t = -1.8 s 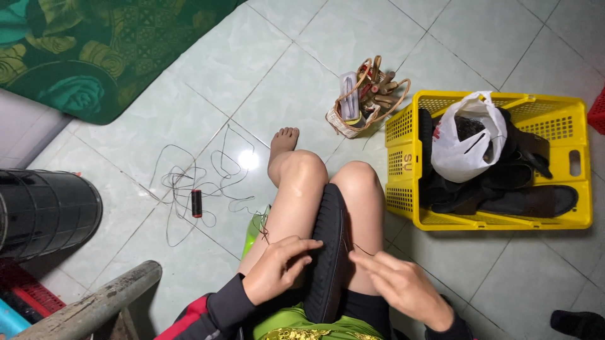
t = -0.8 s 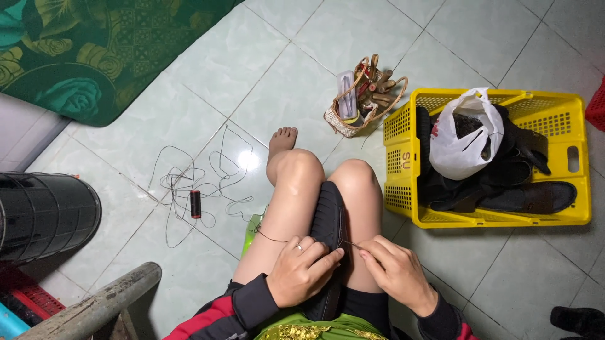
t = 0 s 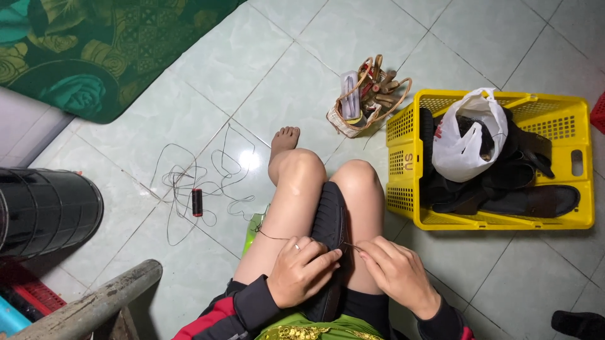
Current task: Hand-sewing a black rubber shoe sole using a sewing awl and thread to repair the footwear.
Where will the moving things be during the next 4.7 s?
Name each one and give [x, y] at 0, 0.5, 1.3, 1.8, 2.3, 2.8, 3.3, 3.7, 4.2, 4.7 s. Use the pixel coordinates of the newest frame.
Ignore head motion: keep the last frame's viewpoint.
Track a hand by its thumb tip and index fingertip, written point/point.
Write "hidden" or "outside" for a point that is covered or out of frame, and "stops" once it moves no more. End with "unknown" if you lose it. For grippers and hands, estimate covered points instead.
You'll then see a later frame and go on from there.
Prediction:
wooden-handled sewing awl: [367, 252] [390, 255] [381, 269] [373, 258] [380, 260] [376, 244] [372, 248] [371, 245] [366, 243] [364, 240]
black sewing thread: [269, 236] [269, 235] [266, 236] [264, 224] [268, 216] [341, 139] [312, 205] [280, 199] [280, 199] [270, 215]
left hand: [337, 263]/[340, 250] [335, 261]/[339, 248] [336, 259]/[337, 246] [328, 247]/[310, 247] [325, 196]/[343, 203] [334, 134]/[338, 152] [306, 211]/[308, 179] [335, 253]/[335, 207] [337, 249]/[335, 205] [332, 248]/[329, 249]
right hand: [363, 254]/[358, 248] [381, 256]/[375, 245] [385, 268]/[376, 262] [355, 259]/[354, 237] [361, 258]/[355, 252] [356, 243]/[350, 240] [367, 253]/[355, 228] [367, 249]/[349, 228] [356, 247]/[348, 226] [355, 246]/[359, 236]

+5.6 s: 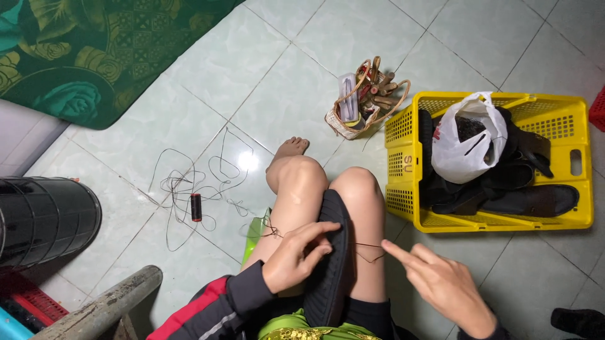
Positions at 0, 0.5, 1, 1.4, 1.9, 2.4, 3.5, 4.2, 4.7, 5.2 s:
wooden-handled sewing awl: [408, 261] [373, 269] [369, 264] [435, 263] [380, 269] [368, 250] [365, 248] [360, 243] [362, 245] [404, 255]
black sewing thread: [270, 231] [266, 247] [267, 247] [265, 246] [267, 231] [309, 169] [268, 215] [263, 235] [253, 248] [262, 247]
left hand: [326, 246]/[338, 229] [335, 278]/[344, 260] [335, 277]/[336, 266] [330, 272]/[328, 249] [320, 226]/[336, 233] [310, 148]/[317, 169] [330, 257]/[333, 217] [327, 269]/[328, 265] [332, 247]/[330, 231] [323, 251]/[334, 232]
right hand: [407, 269]/[385, 240] [365, 269]/[357, 258] [362, 266]/[355, 258] [439, 264]/[428, 233] [359, 271]/[354, 265] [348, 249]/[343, 245] [366, 256]/[345, 234] [355, 250]/[357, 245] [358, 252]/[348, 234] [404, 263]/[382, 236]

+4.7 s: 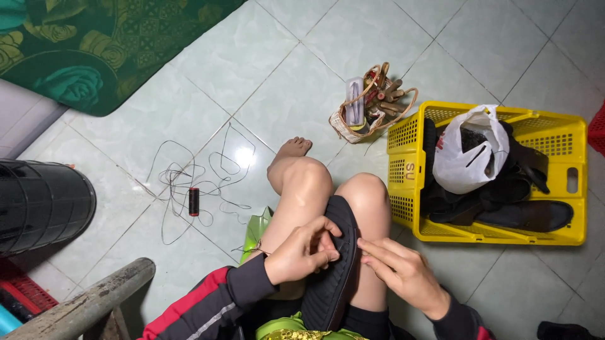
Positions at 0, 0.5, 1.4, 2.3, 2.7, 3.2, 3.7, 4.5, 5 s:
black rubber-soled shoe: [333, 263] [333, 266] [341, 262] [334, 265] [334, 265] [334, 276] [344, 266] [344, 255] [334, 252]
wooden-handled sewing awl: [372, 254] [411, 265] [383, 269] [391, 274] [382, 253] [366, 266] [369, 291] [377, 269] [367, 261]
black sewing thread: [263, 250] [271, 249] [278, 257] [309, 239] [303, 203] [286, 214] stops
left hand: [341, 254]/[339, 237] [333, 257]/[344, 239] [360, 268]/[355, 264] [330, 197]/[354, 206] [331, 129]/[336, 149] [352, 260]/[351, 222] [368, 308]/[364, 267] [372, 274]/[367, 240] [352, 276]/[345, 224]
right hand: [367, 260]/[358, 241] [410, 273]/[391, 245] [376, 270]/[368, 267] [370, 271]/[365, 266] [361, 253]/[355, 250] [349, 265]/[350, 239] [354, 287]/[353, 265] [367, 268]/[365, 248] [347, 259]/[348, 244]

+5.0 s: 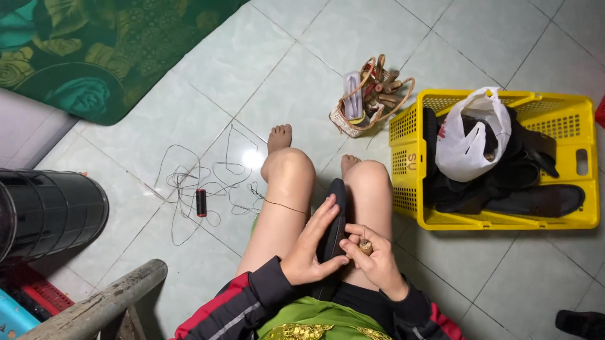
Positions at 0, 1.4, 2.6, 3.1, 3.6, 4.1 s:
wooden-handled sewing awl: [365, 246] [367, 234] [366, 224] [369, 223] [364, 226] [366, 228]
left hand: [347, 257]/[338, 206] [345, 248]/[338, 197] [341, 237]/[345, 194] [342, 239]/[337, 194] [328, 225]/[338, 220] [326, 220]/[331, 218]
right hand: [345, 244]/[346, 230] [366, 236]/[348, 216] [367, 231]/[351, 207] [361, 231]/[363, 211] [356, 232]/[355, 213] [354, 235]/[354, 214]

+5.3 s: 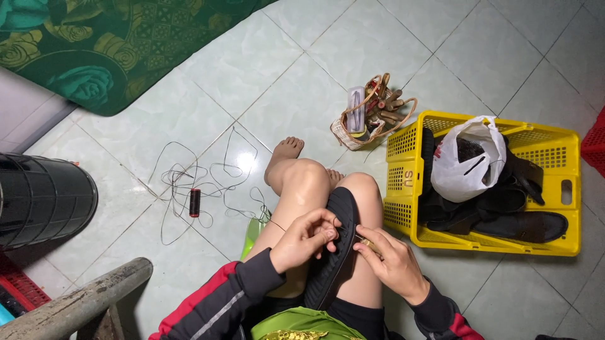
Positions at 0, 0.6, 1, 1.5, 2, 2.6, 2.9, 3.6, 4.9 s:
wooden-handled sewing awl: [370, 245] [375, 246] [391, 254] [378, 252] [381, 250] [402, 250] [384, 258] [388, 238] [366, 233]
black sewing thread: [275, 223] [273, 215] [278, 221] [280, 230] [281, 228] [274, 225] [275, 224] [307, 189] [286, 208]
left hand: [335, 232]/[338, 226] [336, 232]/[340, 217] [321, 245]/[327, 227] [356, 249]/[359, 243] [354, 249]/[348, 248] [344, 246]/[326, 235] [330, 208]/[345, 220] [306, 173]/[315, 160] [348, 246]/[349, 210]
right hand: [357, 250]/[358, 228] [383, 253]/[363, 230] [388, 261]/[371, 240] [373, 253]/[369, 242] [375, 250]/[369, 244] [396, 247]/[388, 221] [367, 258]/[362, 252] [375, 245]/[368, 221] [361, 239]/[352, 219]

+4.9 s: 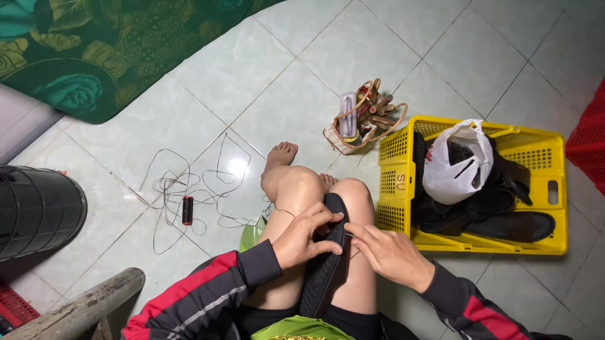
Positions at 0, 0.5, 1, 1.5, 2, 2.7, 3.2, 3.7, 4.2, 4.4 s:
wooden-handled sewing awl: [360, 239] [365, 244] [371, 243] [370, 244] [366, 241] [361, 244] [370, 246] [386, 255] [376, 264] [384, 265]
black sewing thread: [282, 211] [282, 211] [282, 211] [282, 211] [282, 211] [265, 231] [269, 231] stops
left hand: [342, 252]/[343, 216] [336, 256]/[338, 216] [337, 246]/[333, 230] [340, 255]/[338, 220] [341, 255]/[345, 216] [325, 238]/[335, 235] [337, 246]/[339, 228] [340, 251]/[336, 225] [317, 242]/[314, 235] [321, 243]/[317, 239]
right hand: [354, 245]/[346, 225] [357, 252]/[350, 233] [365, 252]/[357, 231] [367, 252]/[356, 233] [359, 245]/[352, 230] [352, 251]/[352, 236] [375, 251]/[353, 232] [381, 262]/[362, 243] [351, 267]/[360, 249] [366, 263]/[368, 256]

